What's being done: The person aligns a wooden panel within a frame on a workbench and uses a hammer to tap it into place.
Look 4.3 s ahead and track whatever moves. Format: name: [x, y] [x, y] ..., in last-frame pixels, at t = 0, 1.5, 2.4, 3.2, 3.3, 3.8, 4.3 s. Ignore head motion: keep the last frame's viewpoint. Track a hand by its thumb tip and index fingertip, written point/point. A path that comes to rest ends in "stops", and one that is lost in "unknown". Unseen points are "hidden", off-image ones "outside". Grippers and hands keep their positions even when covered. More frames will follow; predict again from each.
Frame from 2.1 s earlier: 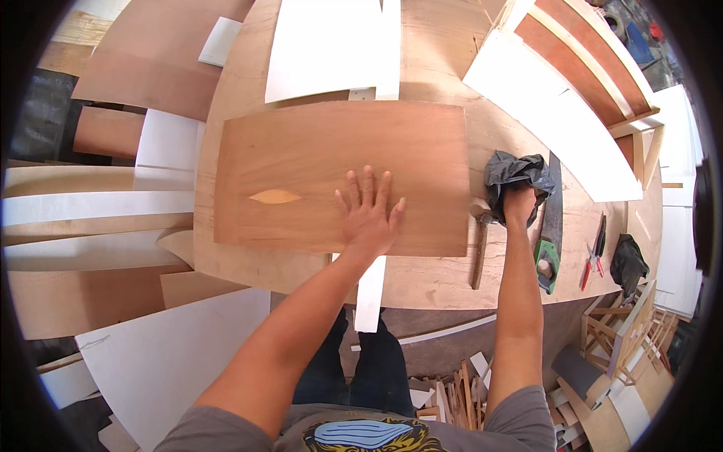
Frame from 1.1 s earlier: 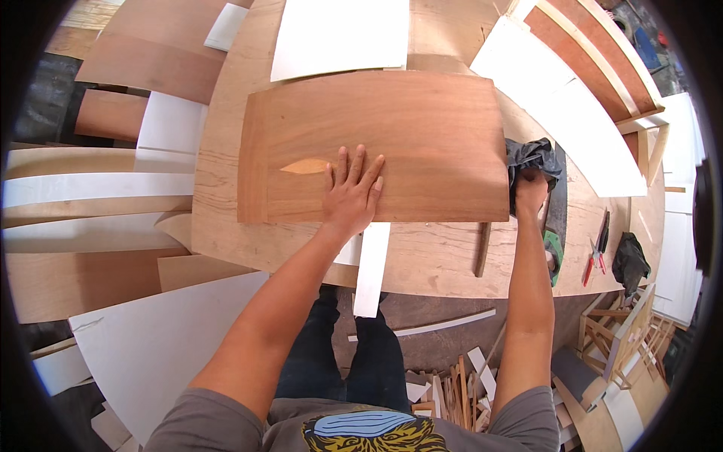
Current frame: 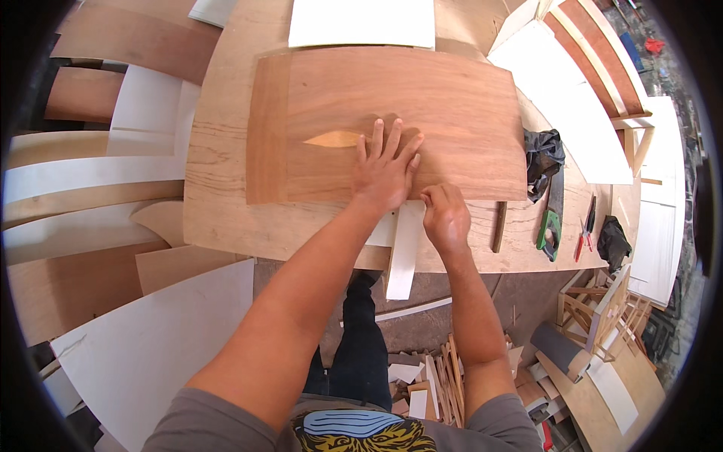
brown plywood panel with leaf-shaped patch: hidden [394, 125] [411, 133] [406, 131] [406, 131] stops
hammer with wooden handle: [499, 220] [499, 220] [502, 225] [489, 273] [468, 260] [452, 227] [450, 223]
right hand: [425, 195]/[428, 195] [426, 193]/[436, 185] [506, 218]/[516, 219] [473, 286]/[476, 284] [456, 277]/[460, 273] [443, 250]/[457, 231] [445, 251]/[459, 229]

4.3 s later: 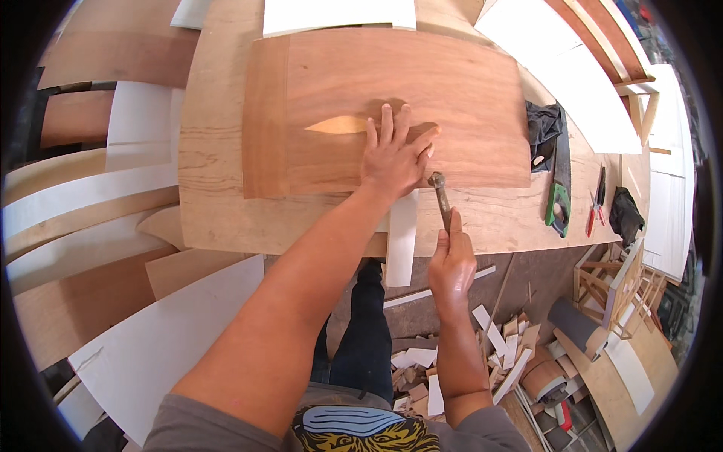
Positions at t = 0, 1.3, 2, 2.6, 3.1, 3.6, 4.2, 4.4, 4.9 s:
brown plywood panel with leaf-shaped patch: [386, 110] hidden hidden [386, 110] [387, 110] [389, 110] [397, 112] [400, 111] [403, 112]
hammer with wooden handle: [443, 203] [439, 203] [446, 203] [440, 204] [441, 205] [441, 204] [456, 225] [462, 215] [467, 217]
crumpled black plastic bag: [543, 131] [543, 131] [543, 131] [543, 131] [543, 131] [543, 131] [543, 131] [543, 131] [541, 115]
right hand: [443, 233]/[456, 209] [442, 231]/[455, 207] [441, 234]/[456, 210] [439, 233]/[454, 208] [442, 232]/[457, 208] [437, 231]/[451, 207] [460, 234]/[467, 222] [470, 224]/[477, 213] [535, 136]/[533, 131]

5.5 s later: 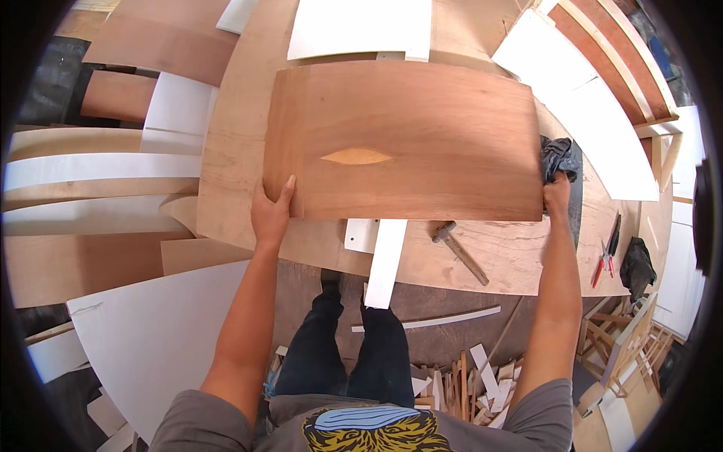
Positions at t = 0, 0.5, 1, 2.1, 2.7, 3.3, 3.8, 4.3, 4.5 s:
crumpled black plastic bag: [558, 160] [571, 181] [572, 186] [571, 184] [572, 184] [565, 191] stops
left hand: [294, 178]/[267, 177] [285, 176]/[276, 177] [268, 183]/[281, 182] [263, 191]/[287, 189] [272, 187]/[291, 191] [291, 187]/[297, 191] [306, 193]/[298, 191] stops
right hand: [550, 182]/[550, 170] [568, 199]/[577, 192] [566, 193]/[565, 182] [563, 182]/[568, 184] [574, 188]/[580, 185] [576, 200]/[577, 197] [428, 230]/[428, 230] [399, 215]/[400, 217] [396, 215]/[396, 217]

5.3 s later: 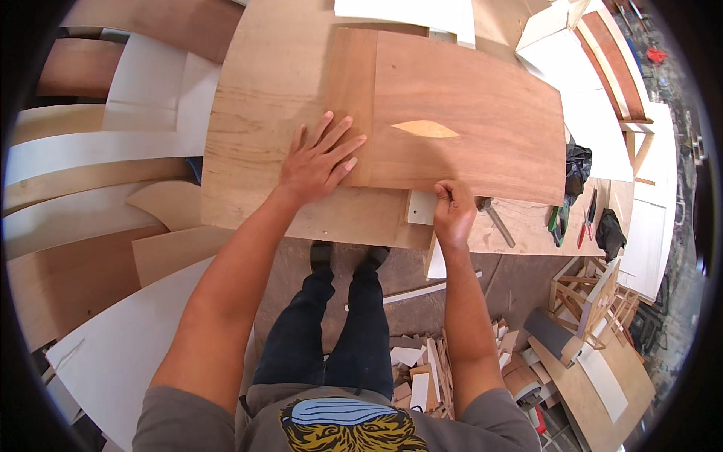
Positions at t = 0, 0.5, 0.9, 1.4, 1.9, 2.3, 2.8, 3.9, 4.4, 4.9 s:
hammer with wooden handle: [497, 221] [497, 221] [497, 221] [497, 221] [497, 220] [474, 239] [434, 210] [442, 215] [444, 211] [438, 207]
right hand: [440, 184]/[441, 186] [440, 185]/[440, 186] [430, 181]/[435, 185] [427, 188]/[433, 180] [495, 215]/[506, 213] [459, 255]/[457, 251] [418, 227]/[439, 217] [427, 237]/[449, 224] [430, 234]/[452, 220] [429, 230]/[451, 217]

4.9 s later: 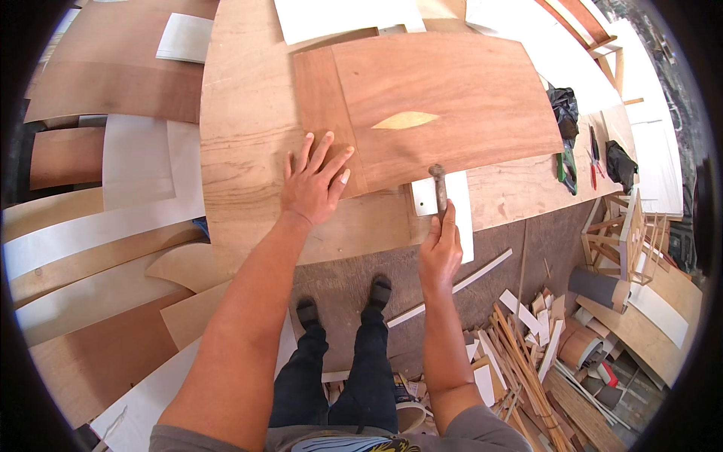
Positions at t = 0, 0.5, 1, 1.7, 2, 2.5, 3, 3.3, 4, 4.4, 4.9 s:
hammer with wooden handle: [441, 193] [465, 190] [450, 187] [433, 190] [463, 193] [449, 185] [442, 190] [441, 190] [456, 187] [445, 191] [455, 188]
right hand: [440, 219]/[457, 199] [457, 219]/[474, 198] [450, 217]/[466, 196] [435, 217]/[450, 195] [453, 221]/[469, 199] [445, 217]/[460, 196] [442, 218]/[455, 197] [441, 217]/[454, 195] [452, 217]/[465, 195] [443, 219]/[454, 198] [446, 215]/[460, 193]

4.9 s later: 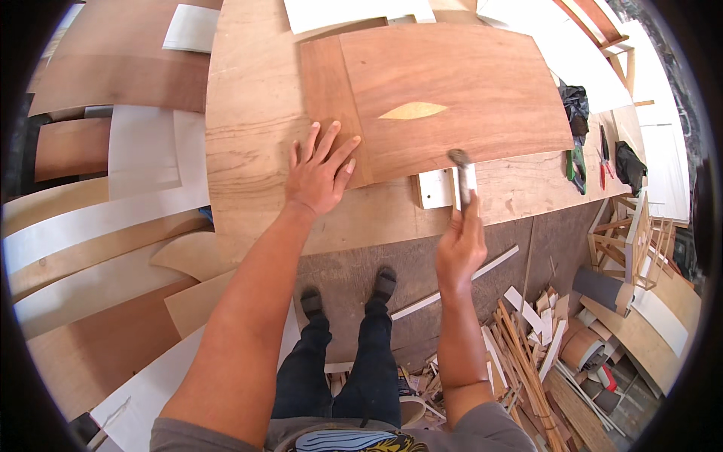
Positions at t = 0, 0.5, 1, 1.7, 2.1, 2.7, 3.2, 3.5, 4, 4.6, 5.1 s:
brown plywood panel with leaf-shaped patch: [432, 97] [430, 96] [428, 94] [432, 99] [433, 99] [435, 100] [455, 97] stops
hammer with wooden handle: [463, 181] [448, 177] [455, 185] [471, 184] [468, 180] [455, 181] [502, 187] [509, 184] stops
left hand: [348, 163]/[353, 139] [348, 163]/[353, 139] [422, 104]/[413, 82] [428, 115]/[424, 88] unknown
right hand: [453, 208]/[468, 187] [449, 208]/[463, 186] [453, 214]/[468, 191] [464, 212]/[482, 189] [462, 210]/[478, 187] [459, 210]/[472, 188] [497, 205]/[506, 195] [523, 176]/[527, 168] [550, 112]/[547, 110] [543, 111]/[541, 114] [559, 112]/[555, 114]

